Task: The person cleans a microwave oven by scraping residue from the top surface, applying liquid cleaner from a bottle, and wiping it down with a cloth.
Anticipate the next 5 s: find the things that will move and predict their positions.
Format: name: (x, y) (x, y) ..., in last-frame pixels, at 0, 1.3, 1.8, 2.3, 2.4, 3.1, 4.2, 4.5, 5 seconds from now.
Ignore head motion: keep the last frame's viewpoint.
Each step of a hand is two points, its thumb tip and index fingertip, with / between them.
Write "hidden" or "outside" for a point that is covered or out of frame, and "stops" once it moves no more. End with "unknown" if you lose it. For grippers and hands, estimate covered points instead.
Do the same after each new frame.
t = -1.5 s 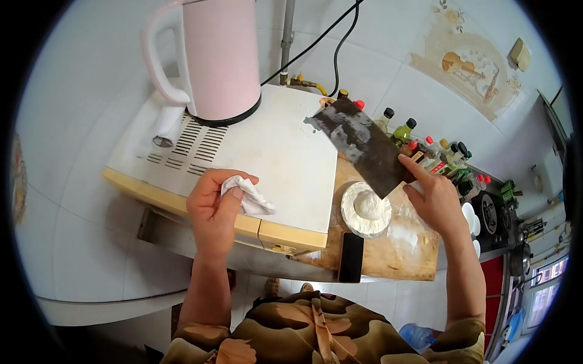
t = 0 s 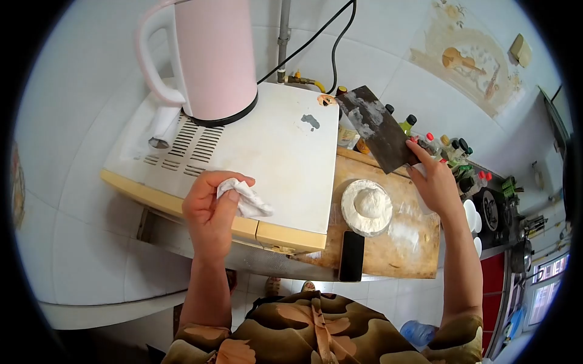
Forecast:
steel cleaver: (379, 130) (377, 132) (376, 125) (365, 130) (372, 124) (367, 124) (379, 131) stops
folded white paper towel: (419, 170) (415, 174) (418, 165) (410, 169) (413, 163) (411, 163) (426, 179) (437, 188) (438, 193)
right hand: (412, 172)/(413, 141) (412, 175)/(411, 146) (411, 166)/(409, 137) (406, 170)/(401, 139) (409, 165)/(404, 134) (407, 163)/(402, 133) (420, 169)/(414, 140) (426, 166)/(417, 138) (423, 171)/(416, 145)

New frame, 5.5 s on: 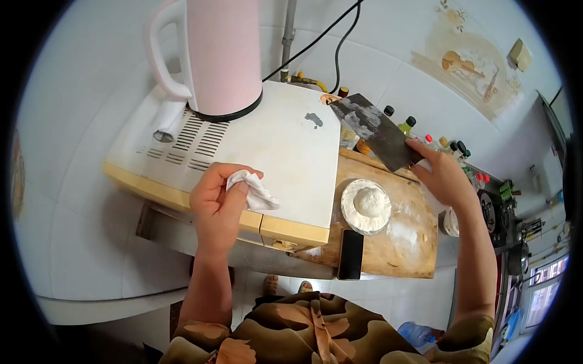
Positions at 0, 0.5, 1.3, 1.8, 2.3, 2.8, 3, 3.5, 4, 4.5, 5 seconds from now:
steel cleaver: (378, 133) (377, 135) (372, 130) (378, 134) (371, 127) (373, 131) (372, 122) (366, 132) (363, 144) (364, 147) (356, 156)
folded white paper towel: (425, 173) (433, 193) (429, 186) (436, 193) (428, 184) (434, 187) (424, 179) (414, 168) (416, 184) (417, 186) (413, 196)
right hand: (421, 169)/(415, 141) (419, 169)/(413, 143) (416, 165)/(409, 140) (421, 169)/(415, 143) (416, 162)/(408, 136) (418, 164)/(411, 137) (411, 158)/(408, 133) (408, 170)/(403, 142) (408, 185)/(404, 152) (410, 187)/(406, 155) (406, 194)/(401, 163)

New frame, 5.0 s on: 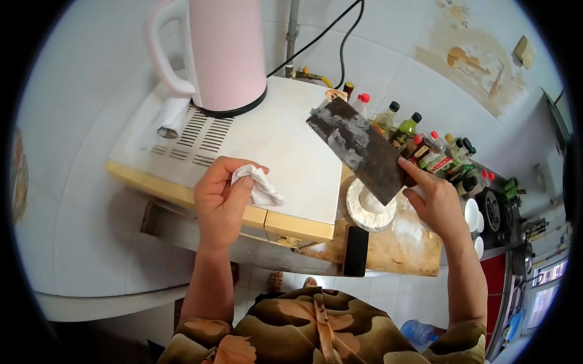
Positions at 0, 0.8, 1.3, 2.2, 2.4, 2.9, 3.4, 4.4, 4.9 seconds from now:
steel cleaver: (361, 151) (374, 159) (391, 177) (407, 207) (455, 215) (443, 216) (439, 208) hidden hidden
crumpled white tissue: (258, 185) (284, 166) (291, 122) (279, 130) (273, 152) (267, 158) (267, 168) (275, 171) (278, 169)
folded white paper towel: (418, 193) hidden hidden (440, 268) (448, 274) (433, 255) (430, 245) hidden hidden
left hand: (247, 175)/(254, 168) (277, 156)/(277, 150) (286, 110)/(282, 106) (264, 119)/(267, 120) (264, 139)/(267, 133) (251, 152)/(248, 149) (260, 154)/(259, 152) (271, 169)/(267, 166) (271, 169)/(269, 164)
right hand: (412, 190)/(406, 158) (426, 210)/(427, 172) (432, 227)/(439, 188) (433, 252)/(441, 219) (452, 254)/(462, 236) (437, 240)/(442, 234) (435, 230)/(442, 224) (339, 89)/(327, 86) (340, 99)/(333, 94)

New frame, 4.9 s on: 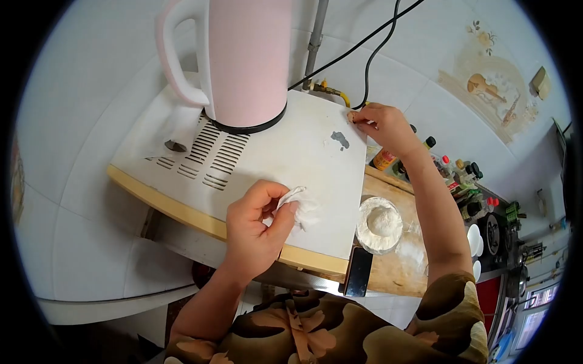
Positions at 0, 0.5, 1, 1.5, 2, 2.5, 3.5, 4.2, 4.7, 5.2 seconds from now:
right hand: (363, 124)/(356, 118) (357, 118)/(359, 117) (358, 120)/(357, 120) (358, 110)/(359, 110) (354, 125)/(352, 125) (362, 111)/(355, 111) (355, 109)/(352, 110) (352, 114)/(354, 110) (353, 114)/(353, 111) (352, 112)/(351, 106)

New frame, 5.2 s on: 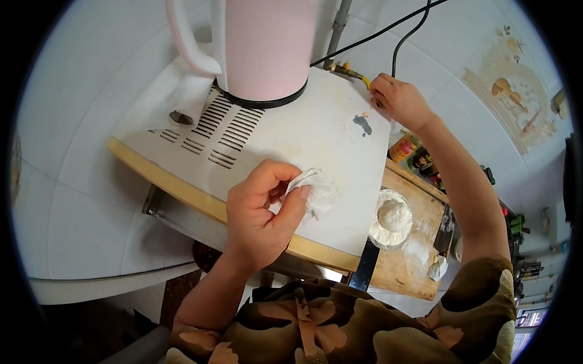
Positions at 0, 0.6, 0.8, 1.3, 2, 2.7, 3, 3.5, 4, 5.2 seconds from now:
right hand: (377, 97)/(376, 91) (377, 99)/(376, 95) (379, 96)/(380, 93) (387, 99)/(376, 95) (381, 96)/(377, 92) (378, 98)/(379, 96) (375, 97)/(376, 95) (383, 94)/(379, 89) (389, 101)/(377, 97) (377, 99)/(380, 95)

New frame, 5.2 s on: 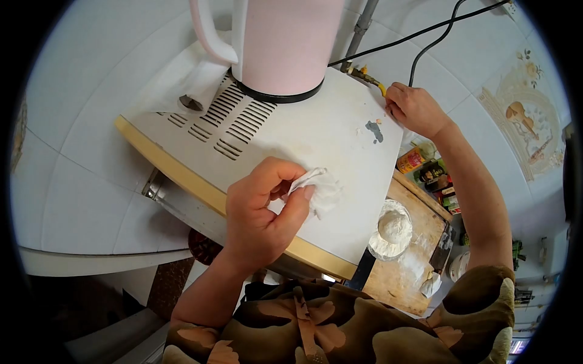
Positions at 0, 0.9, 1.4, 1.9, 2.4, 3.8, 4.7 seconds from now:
crumpled white tissue: hidden (319, 216) (314, 234) (314, 235) (309, 239) (323, 219) (324, 212)
right hand: (392, 107)/(396, 103) (390, 104)/(394, 110) (388, 104)/(390, 104) (394, 105)/(394, 107) (394, 107)/(389, 105) (407, 112)/(398, 108) (407, 111)/(399, 108)

